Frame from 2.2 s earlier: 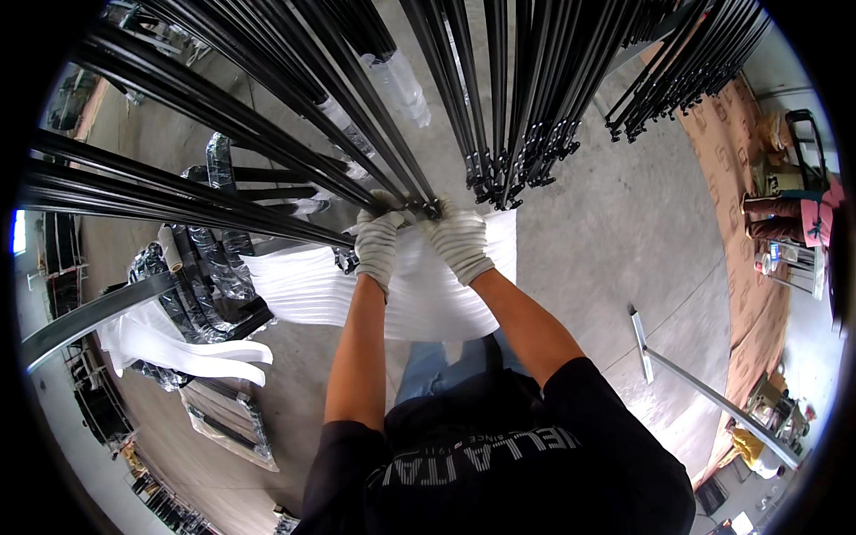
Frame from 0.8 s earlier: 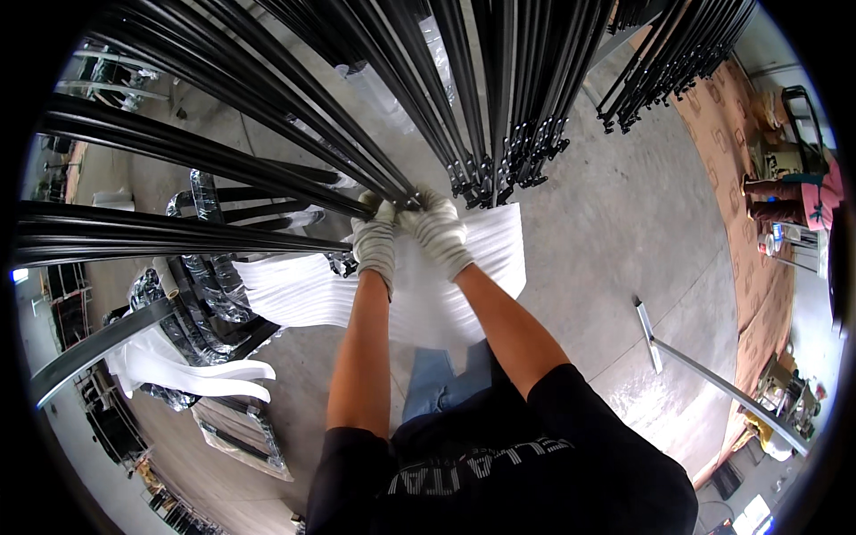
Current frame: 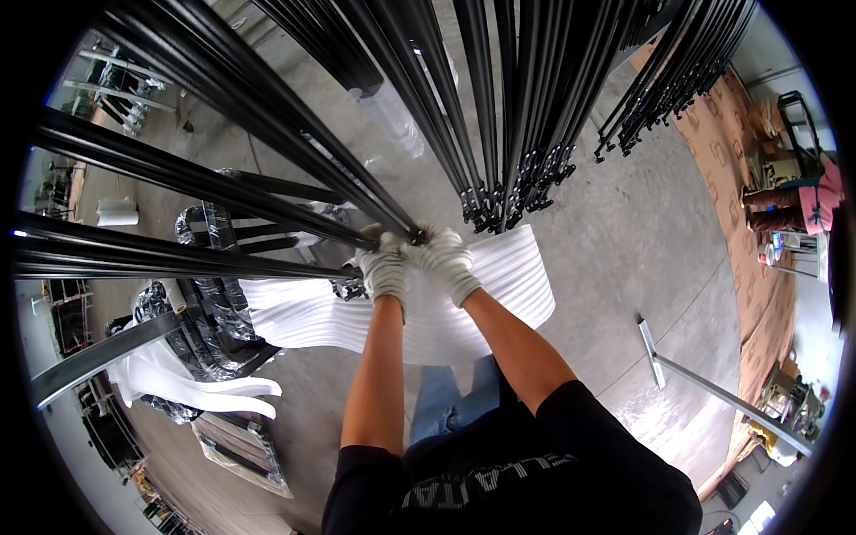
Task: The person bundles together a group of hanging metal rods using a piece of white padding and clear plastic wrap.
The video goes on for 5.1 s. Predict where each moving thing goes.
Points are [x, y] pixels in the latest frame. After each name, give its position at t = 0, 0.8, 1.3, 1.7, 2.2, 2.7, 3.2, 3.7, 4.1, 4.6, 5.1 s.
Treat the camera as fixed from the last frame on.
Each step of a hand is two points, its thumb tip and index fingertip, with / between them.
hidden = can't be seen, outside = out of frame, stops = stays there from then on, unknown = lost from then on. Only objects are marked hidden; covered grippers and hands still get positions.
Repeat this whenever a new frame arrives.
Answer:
white foam padding sheet: [425, 310] [434, 310] [430, 298] [439, 301] [452, 311] [448, 300] [460, 274] [460, 278] [448, 283] [421, 304] [416, 292]
bundle of black metal rods: [241, 147] [257, 181] [265, 179] [264, 176] [266, 159] [260, 171] [257, 181] [243, 194] [232, 198] [243, 170] [249, 168]
left hand: [390, 230]/[382, 225] [402, 262]/[391, 243] [408, 263]/[394, 244] [419, 282]/[391, 264] [416, 258]/[401, 254] [424, 263]/[397, 254] [431, 258]/[408, 252] [430, 273]/[393, 268] [412, 264]/[378, 261] [418, 242]/[403, 230] [410, 233]/[403, 232]
right hand: [409, 240]/[411, 234] [457, 258]/[457, 244] [424, 263]/[421, 254] [436, 265]/[430, 254] [433, 282]/[434, 267] [457, 293]/[455, 277] [451, 248]/[455, 235] [453, 255]/[447, 246] [442, 261]/[434, 248] [437, 281]/[423, 262] [438, 262]/[431, 247]

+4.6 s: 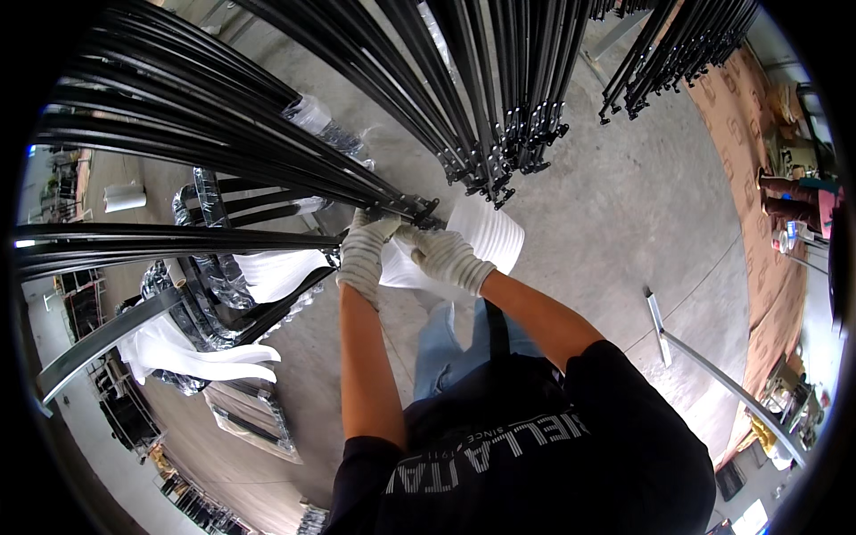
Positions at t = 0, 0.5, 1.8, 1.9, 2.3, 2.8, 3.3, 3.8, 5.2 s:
white foam padding sheet: [404, 270] [397, 258] [421, 281] [422, 277] [440, 277] [430, 296] [427, 297] [408, 298] [426, 265]
bundle of black metal rods: [221, 150] [226, 147] [208, 160] [207, 157] [225, 142] [223, 168] [220, 164] [212, 161] [216, 158]
left hand: [398, 207]/[385, 195] [390, 198]/[384, 198] [348, 180]/[321, 199] [359, 180]/[325, 196] [392, 196]/[368, 193] [387, 206]/[346, 205] [388, 206]/[367, 197] [369, 203]/[370, 194] [383, 227]/[362, 211]
right hand: [420, 246]/[407, 227] [419, 227]/[412, 211] [387, 229]/[390, 189] [390, 226]/[392, 186] [406, 222]/[397, 203] [388, 235]/[383, 236] [389, 267]/[390, 262] [391, 260]/[396, 259] [421, 209]/[420, 204]

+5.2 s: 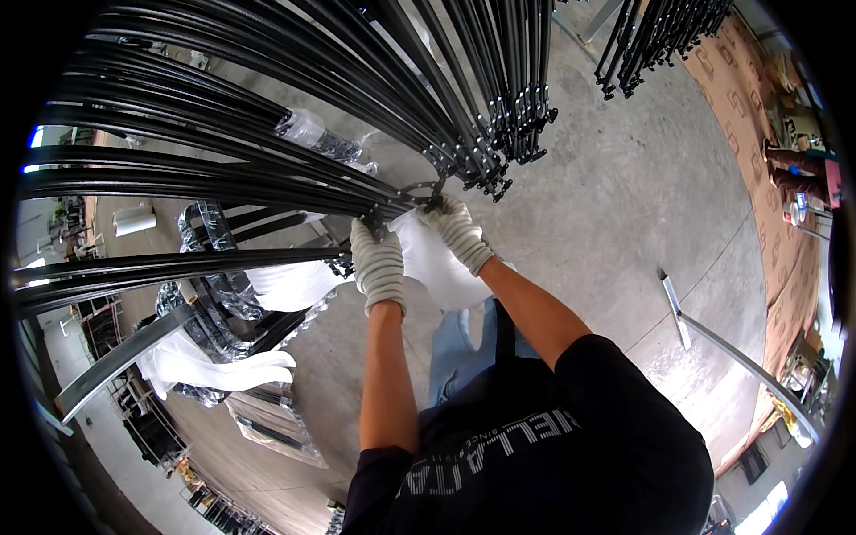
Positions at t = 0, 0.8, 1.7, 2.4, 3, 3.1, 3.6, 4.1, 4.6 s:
white foam padding sheet: [428, 265] [437, 278] [432, 273] [407, 267] [399, 271] [396, 270] [392, 279] [402, 267] [427, 260]
bundle of black metal rods: [214, 181] [208, 190] [238, 188] [252, 169] [304, 123] [303, 117] [290, 111] [300, 114] [308, 135]
left hand: [381, 232]/[360, 217] [436, 178]/[431, 159] [409, 268]/[388, 244] [371, 242]/[366, 235] [333, 254]/[333, 248] [324, 255]/[326, 250] [329, 253]/[326, 249] [328, 259]/[328, 258] [365, 261]/[359, 241]
right hand: [418, 211]/[417, 205] [437, 209]/[436, 203] [408, 205]/[409, 205] [396, 187]/[395, 188] [417, 157]/[417, 156] [428, 154]/[428, 156] [427, 157]/[429, 160] [445, 154]/[444, 156] [429, 154]/[421, 164]

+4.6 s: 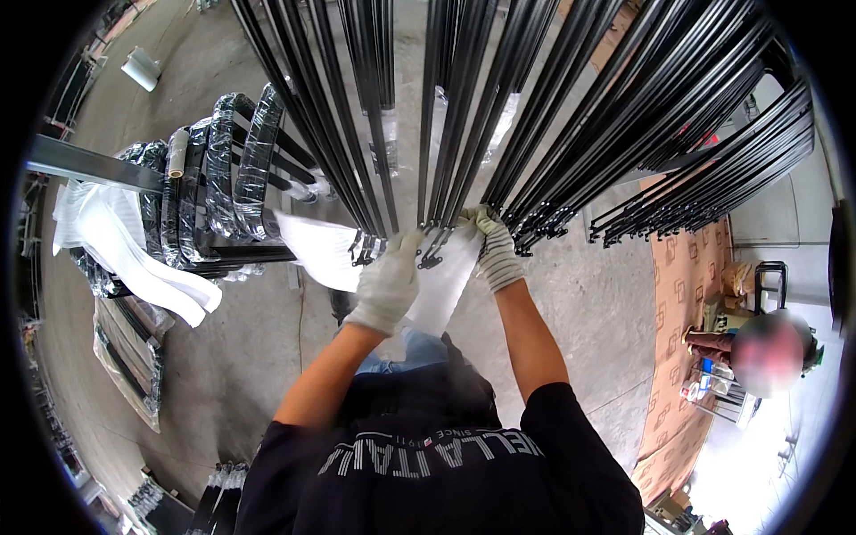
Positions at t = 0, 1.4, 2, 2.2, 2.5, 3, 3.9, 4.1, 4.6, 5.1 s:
white foam padding sheet: [425, 281] [411, 285] [408, 280] [405, 275] [404, 270] [416, 258] [416, 287] [428, 283] [439, 277] [440, 269]
bundle of black metal rods: [408, 127] [387, 149] [384, 151] [390, 147] [389, 148] [392, 145] [388, 150] [404, 154] [402, 146] [406, 145]
left hand: [403, 250]/[409, 231] [351, 244]/[356, 223] [344, 229]/[347, 223] [344, 225]/[346, 221] [348, 222]/[350, 216] [346, 216]/[348, 209] [314, 260]/[300, 252] [366, 257]/[364, 268] [441, 229]/[445, 228] [447, 236]/[442, 219]
right hand: [481, 207]/[467, 210] [440, 212]/[434, 205] [443, 237]/[433, 219] [452, 230]/[445, 219] [460, 220]/[457, 217] [461, 218]/[461, 211] [461, 236]/[464, 228] [470, 240]/[479, 226] [455, 240]/[456, 229] [456, 229]/[454, 219]

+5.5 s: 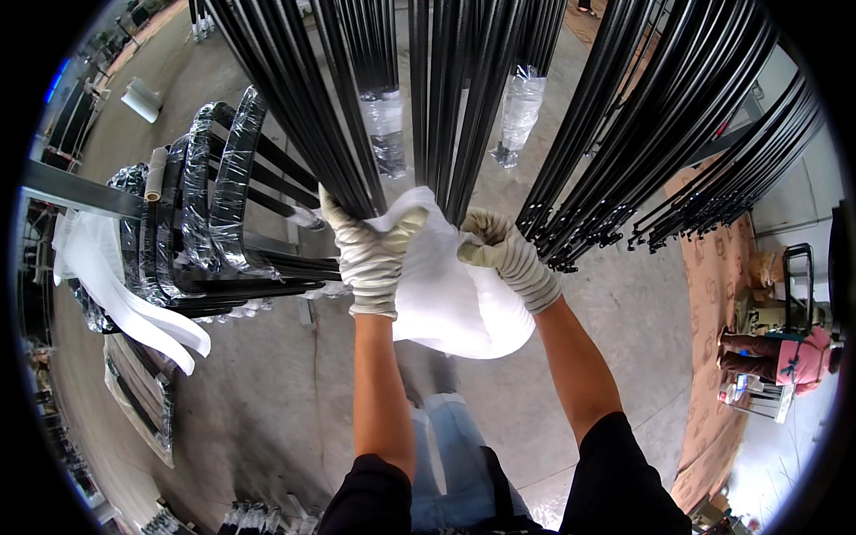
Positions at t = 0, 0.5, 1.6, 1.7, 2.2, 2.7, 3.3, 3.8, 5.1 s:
white foam padding sheet: [444, 288] [408, 314] [435, 340] [433, 340] [432, 360] [411, 368] [433, 371] [445, 368] [403, 348]
bundle of black metal rods: [395, 120] [368, 131] [384, 147] [381, 147] [395, 160] [371, 156] [392, 152] [416, 136] [399, 126]
left hand: [404, 203]/[330, 181] [401, 232]/[354, 186] [392, 246]/[307, 242] [393, 249]/[308, 245] [415, 271]/[348, 228] [344, 236]/[362, 213] [436, 284]/[380, 223] [442, 284]/[346, 233] [374, 277]/[371, 243]
right hand: [459, 251]/[465, 241] [421, 260]/[428, 251] [455, 268]/[452, 265] [457, 269]/[453, 266] [462, 286]/[457, 275] [426, 307]/[417, 285] [437, 293]/[438, 280] [466, 279]/[476, 286] [436, 225]/[396, 198]

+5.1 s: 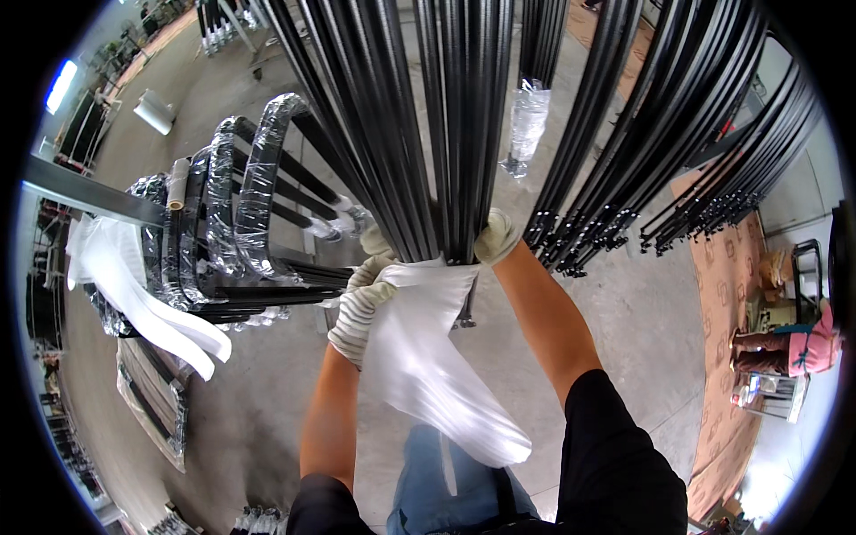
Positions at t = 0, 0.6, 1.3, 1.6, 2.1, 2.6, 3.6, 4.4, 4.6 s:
white foam padding sheet: [421, 348] [363, 342] [420, 320] [433, 324] [456, 321] [476, 312] [439, 302] [448, 303] [469, 289]
bundle of black metal rods: [415, 140] [402, 153] [413, 157] [409, 164] [411, 170] [416, 157] [408, 160] [503, 156] [546, 140]
left hand: [394, 281]/[390, 251] [364, 257]/[349, 254] [427, 238]/[439, 229] [428, 228]/[451, 225] [455, 223]/[494, 240] [433, 256]/[430, 235] [442, 336]/[415, 303] [428, 334]/[419, 315] [440, 325]/[435, 307]
right hand: [451, 232]/[414, 208] [478, 250]/[413, 218] [464, 260]/[445, 210] [484, 317]/[463, 274] [509, 312]/[483, 283] [529, 327]/[517, 300] [420, 391]/[415, 372] [365, 302]/[373, 297] [364, 294]/[365, 284]

